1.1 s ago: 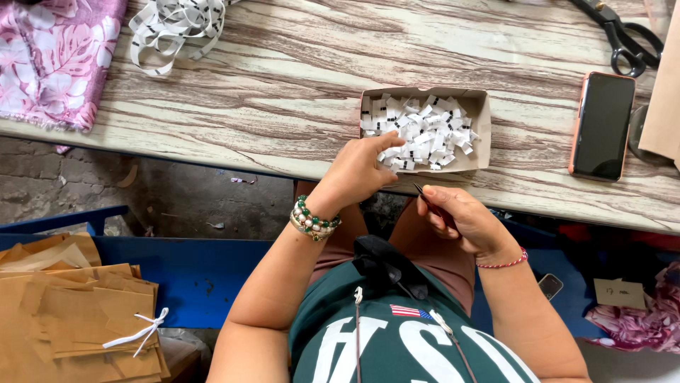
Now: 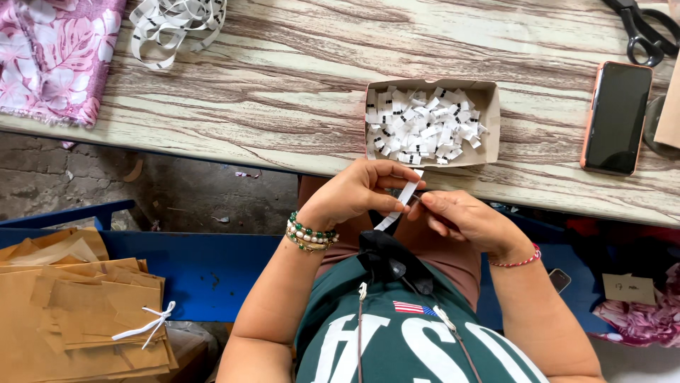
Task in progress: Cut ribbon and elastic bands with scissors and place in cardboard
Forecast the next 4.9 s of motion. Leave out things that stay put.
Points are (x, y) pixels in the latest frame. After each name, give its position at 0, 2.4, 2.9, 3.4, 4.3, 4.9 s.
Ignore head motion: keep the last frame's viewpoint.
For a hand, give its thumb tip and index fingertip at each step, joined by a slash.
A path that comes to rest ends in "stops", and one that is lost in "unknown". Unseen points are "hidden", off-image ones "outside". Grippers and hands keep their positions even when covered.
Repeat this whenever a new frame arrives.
red thread snips: (433, 207) hidden hidden hidden (445, 157) (422, 200)
short white ribbon strip: (399, 202) (350, 154) (335, 159) (342, 168) (398, 205) (387, 198)
left hand: (404, 209)/(421, 178) (338, 140)/(331, 100) (323, 146)/(319, 109) (336, 147)/(335, 112) (406, 195)/(411, 166) (395, 194)/(405, 160)

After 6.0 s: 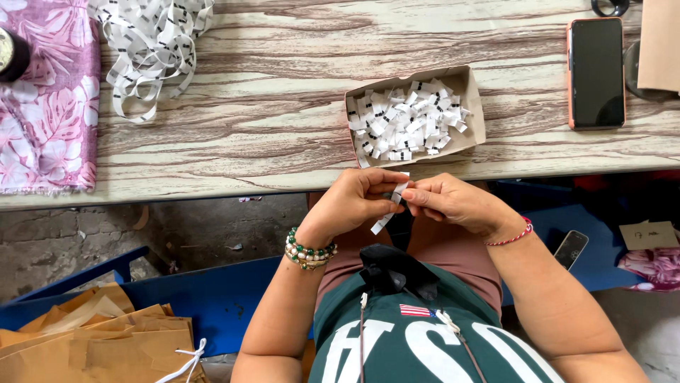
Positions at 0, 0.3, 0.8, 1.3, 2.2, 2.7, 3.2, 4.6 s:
red thread snips: (414, 198) (417, 196) (439, 192) (422, 159) (432, 194) (424, 195) (423, 187) (421, 193)
short white ribbon strip: (390, 207) (392, 204) (367, 188) (369, 185) (388, 190) (387, 201) (386, 191) (389, 186)
left hand: (395, 209)/(409, 179) (397, 208)/(411, 176) (390, 163)/(395, 128) (387, 168)/(385, 102) (395, 188)/(402, 156) (396, 198)/(408, 169) (395, 185)/(403, 153) (391, 195)/(397, 165)
right hand: (403, 191)/(410, 213) (406, 189)/(412, 211) (427, 173)/(425, 199) (399, 163)/(398, 160) (417, 169)/(413, 194) (404, 174)/(407, 201) (407, 167)/(408, 194) (406, 172)/(404, 199)

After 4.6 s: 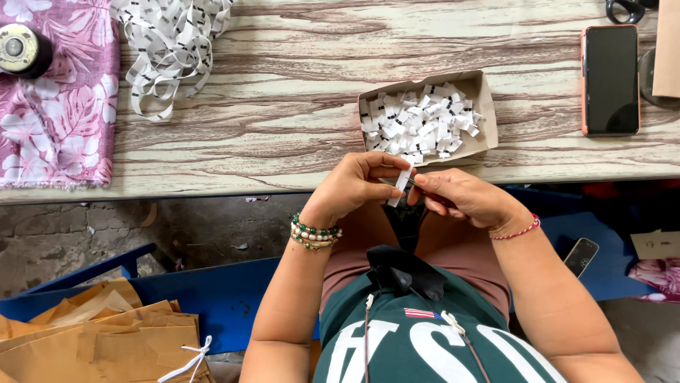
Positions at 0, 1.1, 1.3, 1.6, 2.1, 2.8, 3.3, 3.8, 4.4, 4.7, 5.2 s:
red thread snips: (431, 195) (432, 199) (433, 200) (431, 200) (456, 199) (469, 194) (465, 194) (473, 199) (419, 192) (396, 194) (441, 215)
long tangled white label ribbon: (172, 40) (172, 40) (172, 40) (172, 40) (172, 40) (172, 40) (166, 23) (167, 25) (197, 73) (243, 110) (229, 97)
left hand: (402, 196)/(409, 167) (404, 199)/(415, 172) (404, 199)/(415, 172) (403, 200)/(416, 171) (394, 145)/(408, 133) (244, 93)/(232, 71) (202, 110)/(212, 103) (221, 112)/(219, 102) (352, 195)/(356, 189) (370, 212)/(381, 197) (273, 140)/(273, 100)
right hand: (417, 174)/(414, 201) (414, 182)/(417, 208) (413, 184)/(417, 207) (412, 181)/(418, 207) (443, 176)/(436, 204) (465, 169)/(451, 194) (460, 170)/(448, 194) (467, 174)/(455, 198) (398, 208)/(391, 191) (379, 210)/(378, 198) (410, 244)/(418, 238)

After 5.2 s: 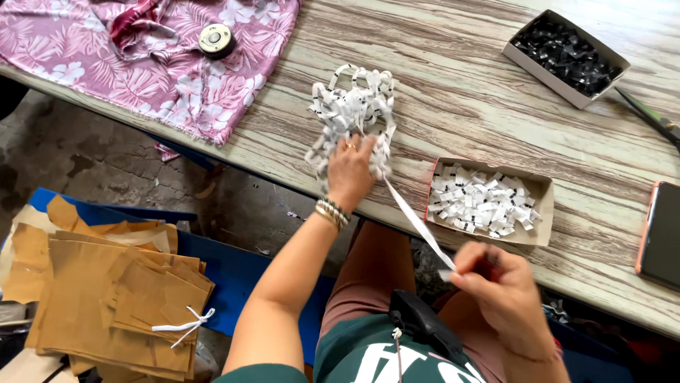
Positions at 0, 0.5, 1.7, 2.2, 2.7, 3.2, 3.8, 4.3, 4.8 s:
red thread snips: (490, 264) hidden (518, 237) (505, 239) (498, 242) (496, 243) (498, 270) (478, 281) (475, 283)
long tangled white label ribbon: (353, 119) (332, 70) (324, 94) (322, 98) (318, 103) (316, 104) (315, 107) (314, 110) (312, 112)
left hand: (360, 165)/(375, 136) (305, 82)/(304, 61) (461, 245)/(465, 224) (460, 262)/(469, 236) (463, 259)/(466, 237) (460, 264)/(467, 249) (457, 273)/(469, 248) stops

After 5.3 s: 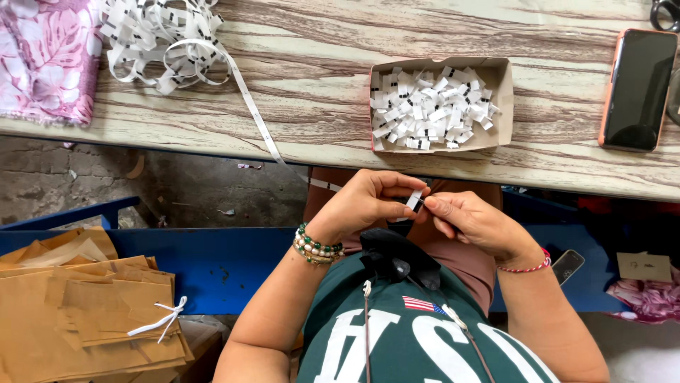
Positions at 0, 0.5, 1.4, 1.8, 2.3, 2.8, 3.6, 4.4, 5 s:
red thread snips: (437, 213) (436, 211) (437, 214) (438, 216) (445, 220) (445, 222) (454, 217) (441, 130) (434, 107)
long tangled white label ribbon: (163, 38) (163, 31) (165, 26) (166, 30) (165, 30) (166, 30) (162, 18) (159, 18) (151, 17)
left hand: (414, 216)/(427, 184) (414, 214)/(429, 184) (417, 218)/(431, 188) (419, 219)/(434, 189) (417, 217)/(434, 188) (419, 219)/(437, 191) (401, 152)/(422, 118) (398, 177)/(400, 131) (377, 185)/(375, 142)
right hand: (426, 191)/(442, 227) (423, 193)/(435, 223) (424, 201)/(426, 222) (425, 202)/(426, 222) (427, 202)/(426, 222) (426, 206)/(426, 226) (442, 197)/(435, 218) (424, 134)/(430, 124) (422, 118)/(423, 111)

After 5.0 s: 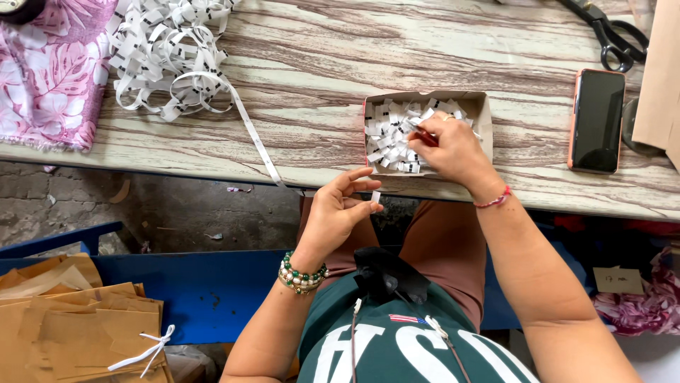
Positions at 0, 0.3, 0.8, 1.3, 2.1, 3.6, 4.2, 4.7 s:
red thread snips: (424, 135) (442, 130) (427, 179) (441, 203) (432, 230) (442, 186) (450, 213) (434, 228)
long tangled white label ribbon: (170, 55) (170, 57) (172, 70) (171, 78) (174, 80) (180, 65) (173, 69) (173, 72)
left hand: (375, 207)/(372, 167) (377, 205)/(373, 166) (405, 212)/(401, 163) (400, 224)/(408, 193) (402, 232)/(413, 201) (415, 204)/(425, 152) (405, 219)/(416, 191) (405, 227)/(418, 199)
right hand: (414, 145)/(415, 139) (420, 157)/(419, 148) (406, 192)/(407, 193) (437, 182)/(424, 202) (414, 213)/(415, 239) (419, 192)/(419, 189) (444, 188)/(428, 207) (418, 209)/(418, 235)

